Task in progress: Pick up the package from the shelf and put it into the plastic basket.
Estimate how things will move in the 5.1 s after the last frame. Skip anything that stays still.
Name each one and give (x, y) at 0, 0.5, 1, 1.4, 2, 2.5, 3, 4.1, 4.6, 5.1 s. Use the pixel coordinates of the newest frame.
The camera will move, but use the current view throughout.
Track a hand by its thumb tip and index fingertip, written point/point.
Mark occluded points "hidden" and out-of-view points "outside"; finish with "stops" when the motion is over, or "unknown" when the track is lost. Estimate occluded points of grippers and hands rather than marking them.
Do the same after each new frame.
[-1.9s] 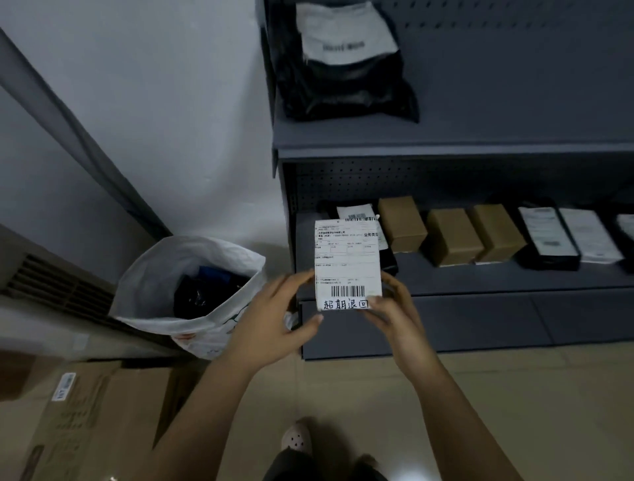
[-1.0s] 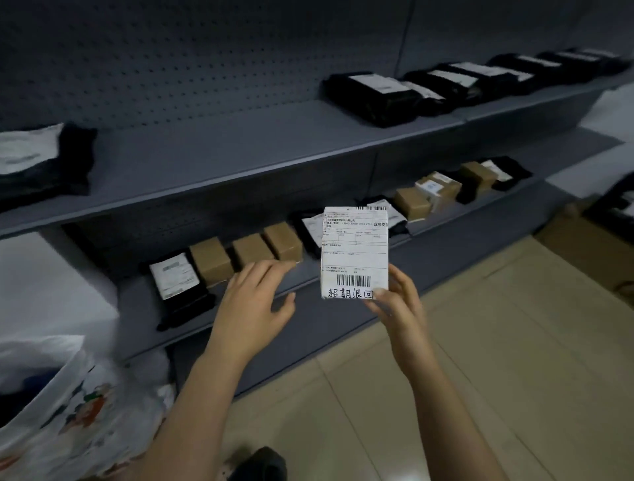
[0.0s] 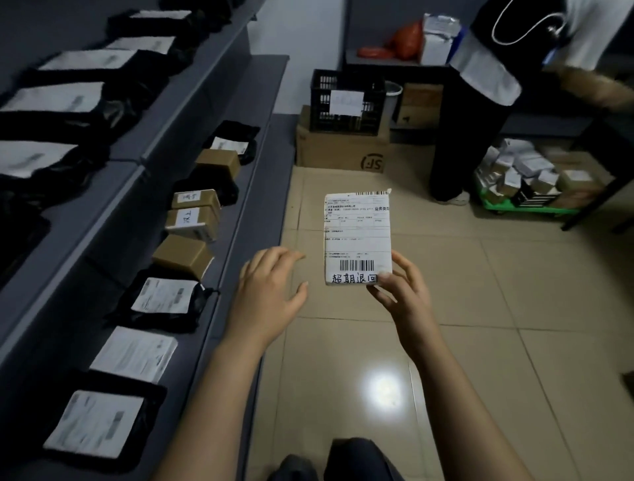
small cardboard box with white shipping label: (358, 238) (369, 148) (359, 99) (345, 60) (354, 31) (358, 24) (357, 26) (352, 95) (352, 97) (352, 81)
left hand: (302, 282)/(299, 257) (333, 175)/(331, 159) (333, 121)/(331, 107) (321, 72)/(321, 61) (335, 35)/(335, 26) (341, 29)/(341, 22) (338, 28)/(339, 22) (337, 102)/(341, 97) (337, 102)/(339, 98) (339, 73)/(339, 70)
right hand: (379, 277)/(383, 254) (384, 170)/(385, 164) (372, 110)/(371, 112) (352, 68)/(356, 71) (360, 37)/(362, 40) (364, 25)/(365, 32) (361, 27)/(364, 32) (356, 91)/(357, 101) (354, 96)/(357, 103) (350, 72)/(351, 72)

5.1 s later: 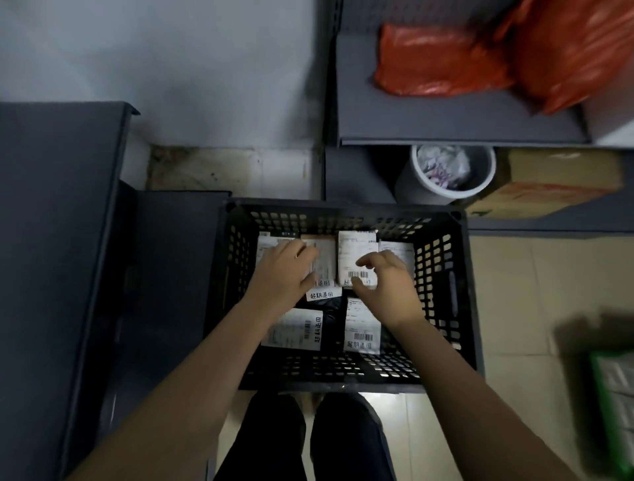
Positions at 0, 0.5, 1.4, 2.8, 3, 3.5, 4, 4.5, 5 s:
left hand: (312, 277)/(312, 259) (218, 381)/(206, 358) unknown
right hand: (355, 278)/(358, 265) (264, 343)/(254, 320) unknown

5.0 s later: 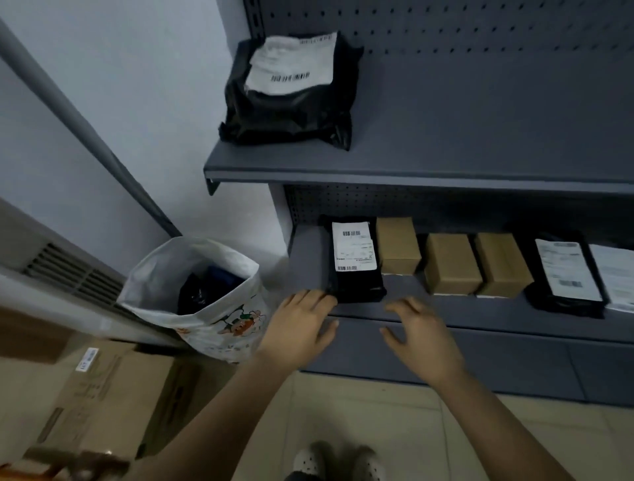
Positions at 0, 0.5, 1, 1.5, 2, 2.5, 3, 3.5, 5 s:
black plastic mailer with white label: (354, 258) (353, 258) (343, 272) (339, 276) (318, 271) (326, 280) (330, 283) (334, 283) outside
left hand: (335, 321)/(333, 307) (344, 284)/(327, 265) (326, 303)/(324, 284) (356, 314)/(312, 292) (299, 306)/(282, 270) (286, 291)/(280, 263) (330, 300)/(310, 279) (324, 307)/(313, 275) outside
right hand: (384, 332)/(386, 316) (370, 279)/(379, 271) (352, 305)/(358, 294) (358, 279)/(364, 265) (344, 269)/(351, 252) (354, 287)/(359, 275) (353, 294)/(361, 281) (349, 304)/(351, 292) outside

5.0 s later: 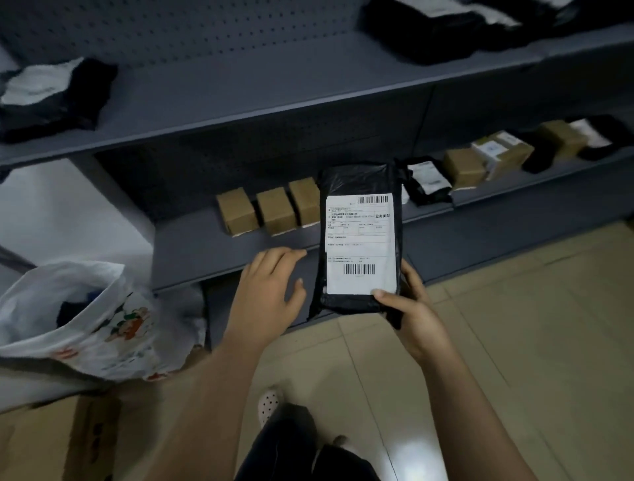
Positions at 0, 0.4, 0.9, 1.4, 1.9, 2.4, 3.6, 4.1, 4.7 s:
black plastic mailer with white label: (360, 240) (478, 240) (575, 246) outside (399, 186) (236, 222) (190, 244) stops
small cardboard box with shipping label and handwritten sticker: (237, 211) (237, 211) (237, 211) (237, 211) (237, 211) hidden (236, 207) (244, 231) (248, 234)
left hand: (297, 280)/(301, 254) (405, 259)/(411, 239) (489, 221)/(504, 210) (553, 207)/(570, 190) (368, 200)/(366, 185) (212, 252)/(203, 236) (227, 217)/(212, 208) (240, 241)/(225, 235) (244, 246)/(237, 239)
right hand: (368, 298)/(384, 258) (471, 299)/(491, 271) (535, 294)/(573, 285) (613, 260)/outside (419, 213)/(419, 196) (252, 240)/(256, 221) (241, 212)/(245, 200) (252, 232)/(251, 221) (257, 237)/(258, 230)

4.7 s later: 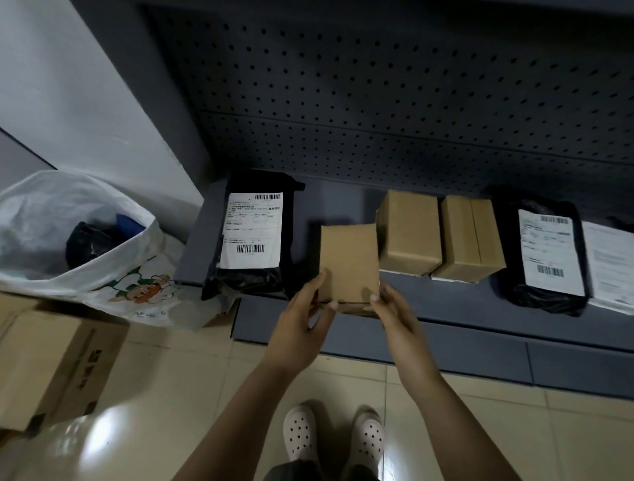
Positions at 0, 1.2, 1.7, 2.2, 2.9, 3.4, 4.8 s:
small cardboard box with shipping label and handwritten sticker: (349, 267) (351, 256) (349, 262) (376, 279) hidden hidden hidden
left hand: (339, 302)/(327, 272) (336, 288)/(330, 259) (331, 295)/(325, 274) (340, 315)/(336, 287) outside unknown
right hand: (367, 297)/(373, 280) (381, 282)/(372, 272) (366, 291)/(370, 278) (396, 316)/(403, 296) outside unknown

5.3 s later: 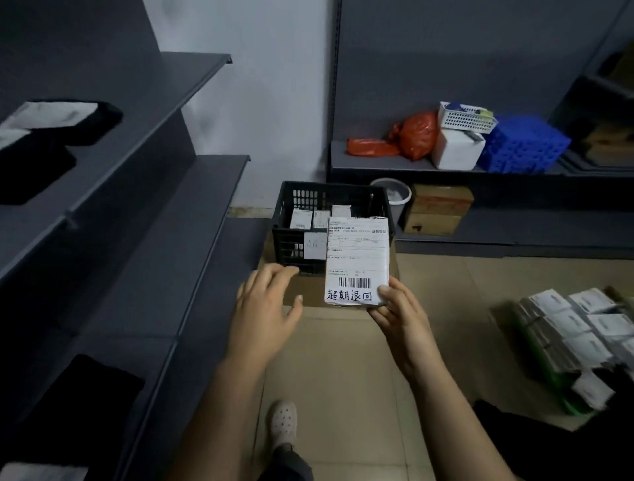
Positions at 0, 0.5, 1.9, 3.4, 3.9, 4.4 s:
small cardboard box with shipping label and handwritten sticker: (357, 261) (339, 165) (359, 211) (359, 201) (359, 201) hidden
left hand: (295, 298)/(293, 272) (295, 175)/(297, 159) (339, 217)/(340, 208) (312, 184)/(311, 177) (273, 201)/(265, 204) (249, 290)/(235, 293)
right hand: (379, 291)/(381, 277) (347, 173)/(353, 173) (365, 209)/(368, 212) (330, 175)/(329, 174) (287, 189)/(277, 188) (247, 269)/(226, 277)

